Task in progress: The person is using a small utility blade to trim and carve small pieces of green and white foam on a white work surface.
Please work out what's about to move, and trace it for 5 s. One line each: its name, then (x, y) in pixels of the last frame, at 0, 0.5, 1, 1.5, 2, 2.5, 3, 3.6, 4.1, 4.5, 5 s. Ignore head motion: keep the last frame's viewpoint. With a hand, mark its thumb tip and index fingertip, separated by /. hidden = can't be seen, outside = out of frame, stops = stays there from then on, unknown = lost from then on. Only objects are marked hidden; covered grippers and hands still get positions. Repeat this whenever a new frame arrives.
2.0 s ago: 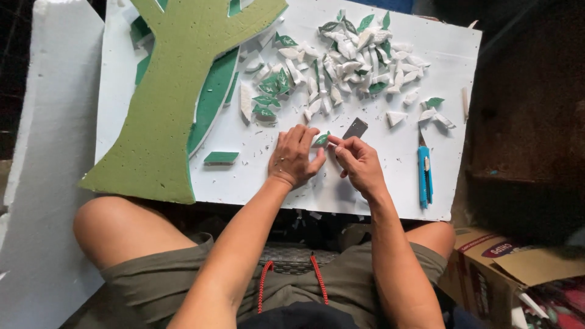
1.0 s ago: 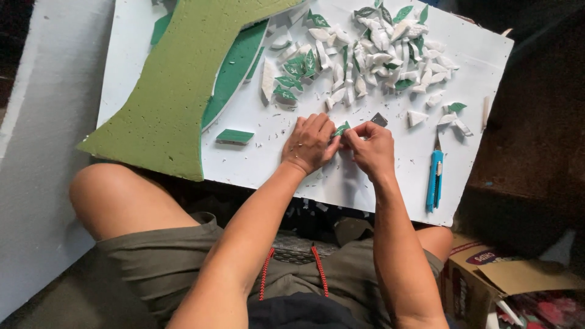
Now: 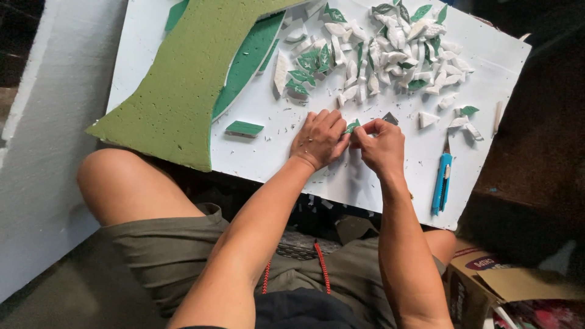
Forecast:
thin wooden-handled carving blade: (409, 194) (412, 192) hidden hidden hidden hidden (413, 192) (417, 190) (416, 192) (405, 185) (392, 177)

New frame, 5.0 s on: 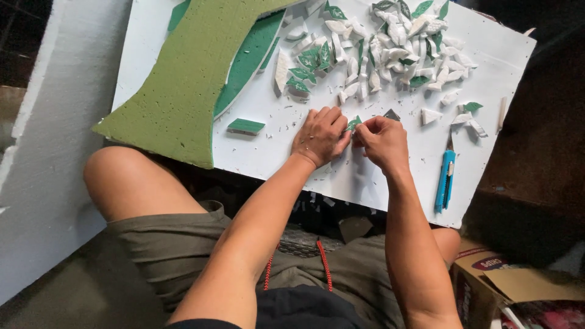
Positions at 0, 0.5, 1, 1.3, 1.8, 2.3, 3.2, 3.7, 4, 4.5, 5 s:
thin wooden-handled carving blade: (394, 174) (381, 166) (378, 168) (375, 169) (374, 173) (375, 173) (376, 172) (377, 172) stops
left hand: (349, 130)/(340, 129) (349, 131)/(339, 130) (348, 127)/(348, 120) (352, 127)/(344, 122) (343, 127)/(345, 120) (346, 131)/(349, 127) (346, 131)/(345, 131) (349, 130)/(350, 127) (350, 127)/(349, 126) (364, 128)/(369, 132) outside
right hand: (358, 129)/(359, 134) (361, 125)/(360, 130) (374, 124)/(372, 128) (369, 129)/(369, 132) (367, 129)/(368, 134) (369, 130)/(369, 134) (370, 130)/(370, 134) (373, 129)/(373, 135) (378, 130)/(376, 136) (377, 133)/(376, 138) (378, 135)/(377, 140)

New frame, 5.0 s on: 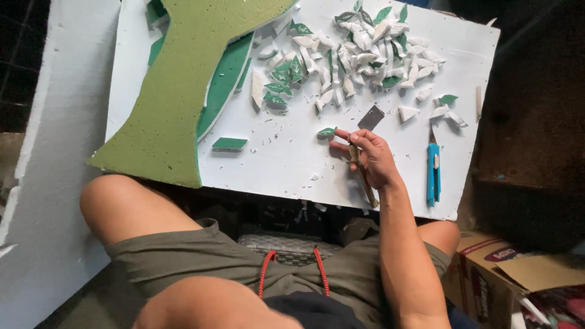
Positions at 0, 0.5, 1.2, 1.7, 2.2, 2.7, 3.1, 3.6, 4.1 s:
thin wooden-handled carving blade: (362, 174) (363, 173) (350, 154) (364, 164) (378, 175) (393, 186) (396, 182) (398, 177) (401, 172)
left hand: outside (325, 132)/(319, 126) (320, 142)/(321, 137) (326, 137)/(321, 138) (326, 138)/(319, 141) stops
right hand: (354, 137)/(353, 142) (352, 136)/(353, 140) (345, 137)/(347, 142) (339, 133)/(340, 136) stops

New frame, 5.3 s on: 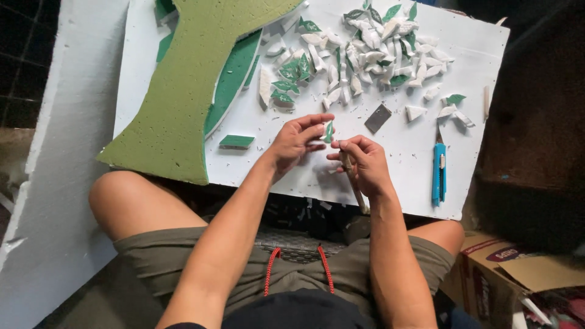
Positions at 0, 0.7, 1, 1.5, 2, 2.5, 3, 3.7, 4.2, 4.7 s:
small green and white foam leaf: (328, 133) (326, 146) stops
thin wooden-handled carving blade: (353, 180) hidden hidden hidden hidden hidden (396, 201) (363, 187) (341, 178) (339, 175)
left hand: (324, 129)/(331, 117) (321, 145)/(332, 130) (318, 148)/(329, 132) (316, 146)/(328, 132) (317, 148)/(327, 134) (317, 148)/(327, 135) (317, 148)/(326, 135) (319, 148)/(328, 132) (320, 151)/(324, 138) (320, 153)/(322, 140)
right hand: (342, 143)/(343, 148) (335, 148)/(335, 151) (333, 147)/(331, 151) (329, 150)/(328, 153) (328, 150)/(328, 155) (326, 150)/(327, 156) (325, 149)/(328, 156) (332, 151)/(333, 155) stops

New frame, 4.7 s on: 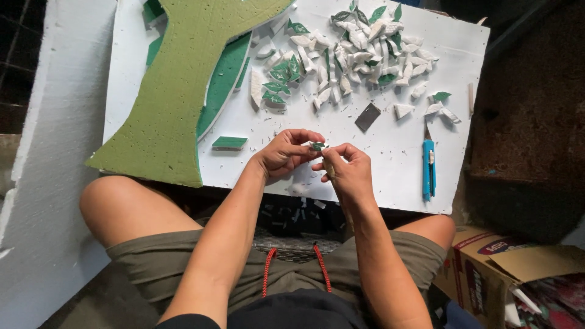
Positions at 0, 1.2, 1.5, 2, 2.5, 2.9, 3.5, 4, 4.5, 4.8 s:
small green and white foam leaf: (317, 146) (319, 142) (321, 139) (321, 145) (322, 150) (321, 146) (324, 152) (321, 161) (326, 157) (325, 154)
thin wooden-handled carving blade: (332, 174) (332, 172) (334, 175) (340, 183) (346, 193) (346, 194) (348, 193) (350, 180) (346, 163) (344, 160)
left hand: (312, 153)/(314, 140) (316, 143)/(323, 122) (318, 138)/(316, 130) (319, 146)/(318, 135) (320, 151)/(320, 143) (316, 145)/(321, 139) (322, 151)/(322, 131) (319, 160)/(324, 147) (323, 156)/(332, 146) (322, 153)/(332, 142)
right hand: (324, 152)/(324, 158) (330, 158)/(328, 162) (332, 157)/(330, 161) (336, 159)/(337, 164) (344, 163)/(346, 169) (340, 162)/(343, 168) (343, 163)/(346, 168) (344, 162)/(346, 169) (346, 160)/(343, 165) (346, 159)/(342, 163)

